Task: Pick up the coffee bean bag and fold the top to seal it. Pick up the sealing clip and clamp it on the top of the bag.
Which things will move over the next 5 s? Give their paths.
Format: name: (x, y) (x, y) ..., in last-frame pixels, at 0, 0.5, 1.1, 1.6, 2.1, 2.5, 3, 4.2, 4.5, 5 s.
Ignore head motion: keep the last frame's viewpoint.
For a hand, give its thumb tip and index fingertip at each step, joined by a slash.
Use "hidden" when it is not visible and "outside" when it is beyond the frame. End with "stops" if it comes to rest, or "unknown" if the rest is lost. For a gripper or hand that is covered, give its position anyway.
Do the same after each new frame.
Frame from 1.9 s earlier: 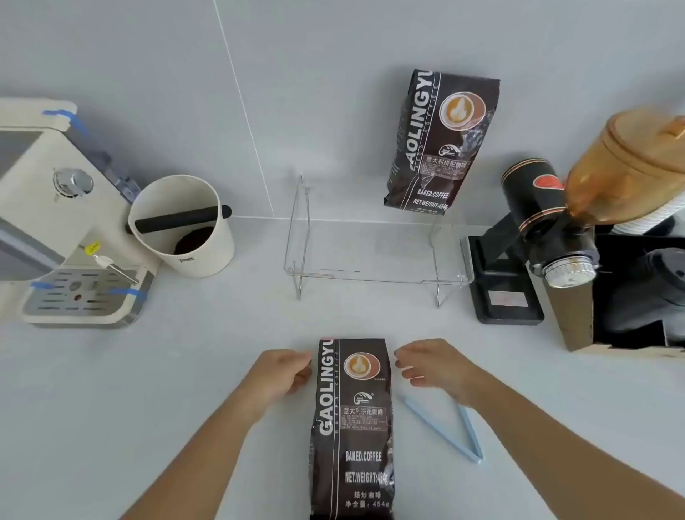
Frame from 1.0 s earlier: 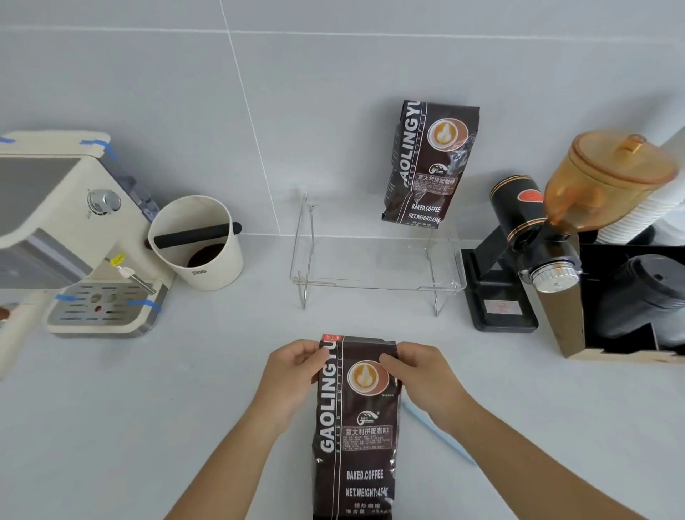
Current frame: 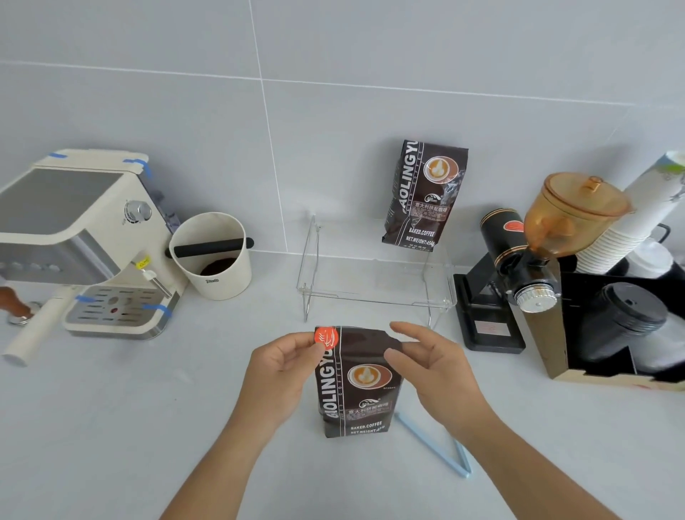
dark brown coffee bean bag: (359, 387) (359, 393) (357, 399) (360, 402) (359, 402) (359, 397) (361, 394) stops
light blue sealing clip: (444, 446) (444, 446) (444, 446) (444, 446) (444, 446) (444, 446) (444, 446) (464, 381) (419, 353) (369, 345)
left hand: (323, 348)/(331, 340) (329, 362)/(322, 325) (329, 359)/(332, 346) (335, 375)/(346, 351) (332, 367)/(340, 368) (321, 363)/(334, 356) (321, 361)/(333, 355) (317, 357)/(330, 346) (317, 358)/(328, 348) (322, 356)/(329, 348)
right hand: (388, 354)/(387, 328) (384, 357)/(376, 338) (381, 355)/(381, 359) (378, 356)/(368, 360) (380, 368)/(369, 369) (389, 359)/(383, 359) (458, 416)/(451, 412) (499, 394)/(494, 401) (453, 358)/(448, 361) (402, 341)/(403, 351)

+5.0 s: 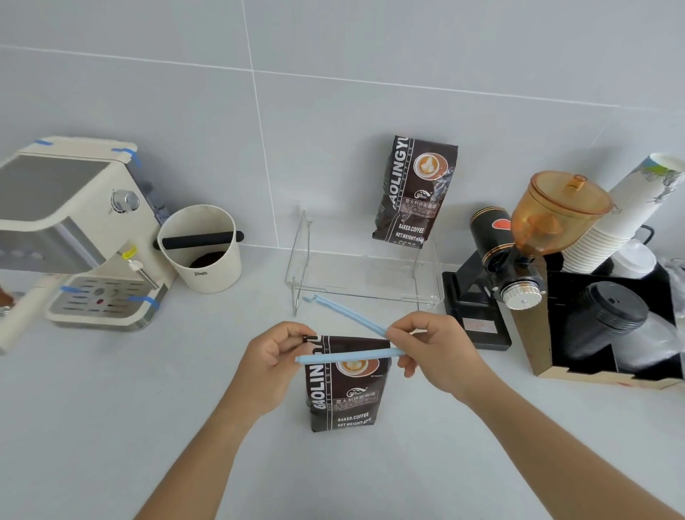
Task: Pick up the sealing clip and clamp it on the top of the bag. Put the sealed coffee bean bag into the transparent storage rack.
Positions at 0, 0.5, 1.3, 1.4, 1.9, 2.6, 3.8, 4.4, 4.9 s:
light blue sealing clip: (353, 337) (345, 346) (342, 346) (342, 342) (341, 342) (339, 348) (339, 346) (341, 359) (339, 337)
left hand: (307, 349)/(314, 340) (307, 344)/(302, 338) (297, 337)/(308, 333) (290, 332)/(304, 334) (306, 352)/(311, 316) (301, 349)/(306, 335) (313, 376)/(314, 345) (319, 413)/(312, 373) (314, 393)/(308, 357)
right hand: (387, 334)/(387, 343) (392, 338)/(374, 341) (378, 361)/(371, 343) (379, 358)/(372, 342) (382, 354)/(374, 339) (382, 354)/(377, 346) (373, 393)/(373, 349) (379, 418)/(368, 386) (373, 401)/(360, 376)

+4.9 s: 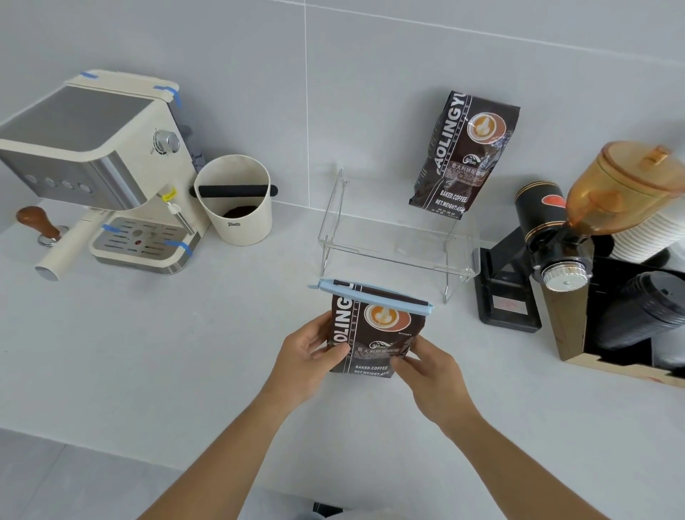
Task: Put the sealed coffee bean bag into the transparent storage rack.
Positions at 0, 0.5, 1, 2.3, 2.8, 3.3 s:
dark brown coffee bean bag: (372, 335) (374, 258) (390, 165) (386, 141) (388, 140) (387, 135)
light blue sealing clip: (372, 297) (374, 203) (389, 100) (389, 87) (391, 85) (392, 75)
left hand: (341, 349)/(337, 315) (338, 278)/(336, 247) (355, 191)/(352, 160) (363, 169)/(365, 145) (365, 170)/(364, 143) (355, 170)/(350, 163)
right hand: (399, 363)/(388, 338) (403, 292)/(395, 262) (415, 208)/(408, 180) (402, 176)/(397, 150) (400, 174)/(397, 147) (413, 165)/(399, 146)

